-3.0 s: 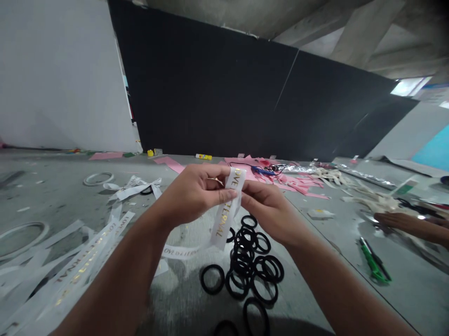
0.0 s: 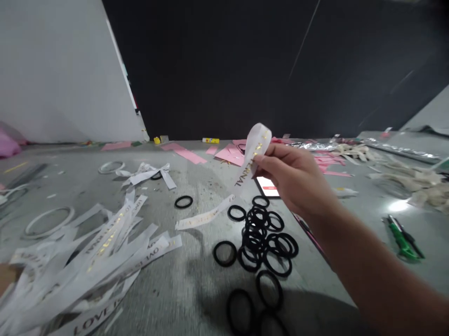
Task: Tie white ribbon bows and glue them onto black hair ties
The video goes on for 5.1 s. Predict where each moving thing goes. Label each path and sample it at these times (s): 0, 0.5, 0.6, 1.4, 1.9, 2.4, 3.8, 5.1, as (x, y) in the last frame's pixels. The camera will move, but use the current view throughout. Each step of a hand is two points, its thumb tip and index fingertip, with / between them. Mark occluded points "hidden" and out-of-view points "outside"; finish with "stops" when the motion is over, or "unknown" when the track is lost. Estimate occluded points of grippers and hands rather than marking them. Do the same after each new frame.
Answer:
white ribbon with gold lettering: (251, 161) (255, 159) (251, 161) (237, 160) (238, 156) (239, 155) (243, 165) (229, 157)
right hand: (254, 155)/(252, 162) (254, 159)/(250, 164) (254, 158)/(249, 165) (251, 156)/(250, 167) (244, 162)/(245, 170) (252, 153)/(245, 158) (256, 150)/(243, 158) (240, 162)/(238, 176)

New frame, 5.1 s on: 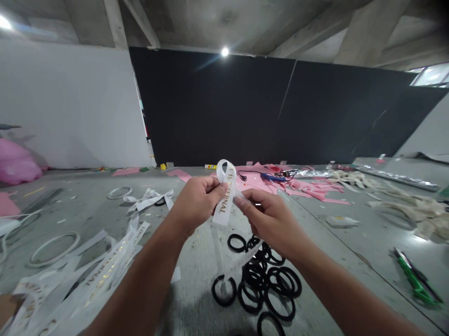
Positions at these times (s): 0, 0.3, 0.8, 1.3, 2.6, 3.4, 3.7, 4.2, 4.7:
white ribbon with gold lettering: (225, 192) (222, 191) (278, 257) (258, 217) (241, 184) (238, 194) (243, 189) stops
left hand: (233, 187)/(229, 197) (220, 185)/(210, 200) (269, 267)/(265, 280) (253, 237)/(249, 243) (233, 192)/(237, 194) (230, 197)/(237, 190) (233, 193)/(240, 195) (238, 201)/(243, 203) (236, 189)/(232, 198)
right hand: (234, 198)/(233, 208) (238, 200)/(242, 209) (250, 199)/(251, 206) (246, 208)/(246, 216) (252, 181)/(259, 195) (238, 199)/(240, 199) (246, 188)/(249, 204) (243, 191)/(248, 207) (246, 188)/(249, 200)

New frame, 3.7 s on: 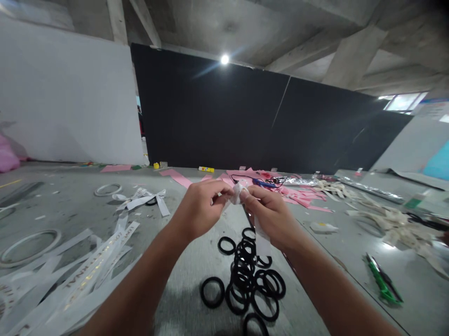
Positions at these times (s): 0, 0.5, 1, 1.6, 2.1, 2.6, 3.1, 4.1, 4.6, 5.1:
white ribbon with gold lettering: (238, 192) (239, 191) (237, 191) (239, 194) (242, 192) (243, 199) (228, 251) (216, 257) (223, 253) (211, 249)
left hand: (228, 196)/(235, 198) (232, 204)/(237, 205) (231, 192)/(227, 200) (232, 191)/(234, 201) (241, 188)/(237, 199) (233, 183)/(233, 201) (219, 235)/(219, 253) (191, 241)/(196, 254) (232, 262)/(229, 264) (218, 251)/(211, 258)
right hand: (241, 192)/(242, 207) (238, 195)/(242, 210) (241, 192)/(243, 203) (233, 200)/(236, 195) (238, 192)/(242, 194) (257, 188)/(256, 200) (237, 241)/(234, 245) (235, 243)/(234, 254) (241, 241)/(239, 247) (223, 261)/(229, 239)

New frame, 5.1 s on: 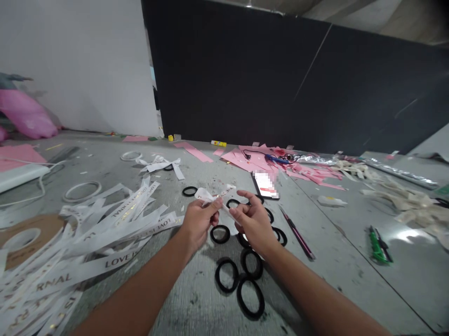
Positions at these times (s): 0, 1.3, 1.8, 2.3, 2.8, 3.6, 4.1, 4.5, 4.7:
white ribbon with gold lettering: (220, 200) (235, 199) (230, 206) (229, 205) (221, 201) (225, 204) stops
left hand: (226, 199)/(219, 207) (233, 215)/(230, 217) (231, 201)/(230, 210) (220, 192)/(217, 204) (228, 202)/(225, 203) (229, 206)/(226, 204) (224, 198)/(221, 212) (219, 192)/(222, 205) (216, 188)/(220, 202)
right hand: (230, 207)/(236, 195) (242, 196)/(244, 208) (239, 199)/(234, 222) (243, 201)/(241, 223) (231, 209)/(238, 203) (230, 208)/(228, 204) (232, 206)/(226, 207) (236, 203)/(232, 207) (236, 203)/(234, 208)

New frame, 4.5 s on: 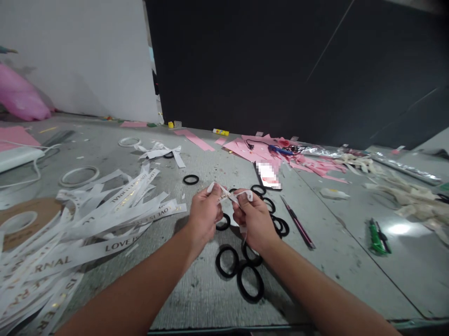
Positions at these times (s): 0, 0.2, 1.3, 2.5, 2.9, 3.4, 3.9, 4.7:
left hand: (222, 179)/(224, 193) (219, 176)/(223, 190) (239, 199)/(237, 191) (233, 191)/(232, 201) (232, 188)/(233, 197) (220, 182)/(225, 190) (235, 189)/(231, 198) (231, 188)/(228, 186)
right hand: (239, 191)/(235, 196) (240, 190)/(237, 196) (229, 197)/(227, 191) (237, 194)/(234, 194) (229, 199)/(228, 203) (229, 198)/(229, 204) (236, 194)/(228, 205) (231, 199)/(226, 197)

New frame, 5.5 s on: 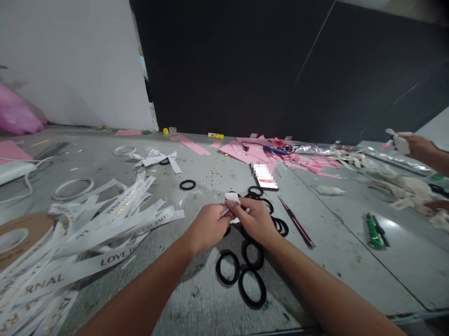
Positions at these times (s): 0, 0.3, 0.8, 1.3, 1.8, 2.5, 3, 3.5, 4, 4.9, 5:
white ribbon with gold lettering: (232, 200) (239, 204) (235, 208) (229, 201) (229, 198) (229, 200) (230, 198) (230, 198) (212, 188) (216, 212) (213, 227)
left hand: (237, 211)/(233, 224) (239, 205)/(237, 223) (245, 218)/(242, 226) (233, 200)/(231, 206) (230, 196)/(231, 199) (224, 192)/(226, 200) (230, 194)/(230, 201) (234, 202)/(233, 209) (223, 187)/(217, 192) (217, 212)/(214, 204) (211, 224)/(208, 215)
right hand: (229, 202)/(229, 209) (240, 189)/(235, 200) (235, 200)/(233, 194) (238, 194)/(236, 191) (232, 198)/(234, 189) (228, 204)/(234, 187) (232, 200)/(236, 186) (235, 198)/(231, 197) (257, 181)/(253, 182) (331, 192)/(323, 185) (329, 187)/(322, 181)

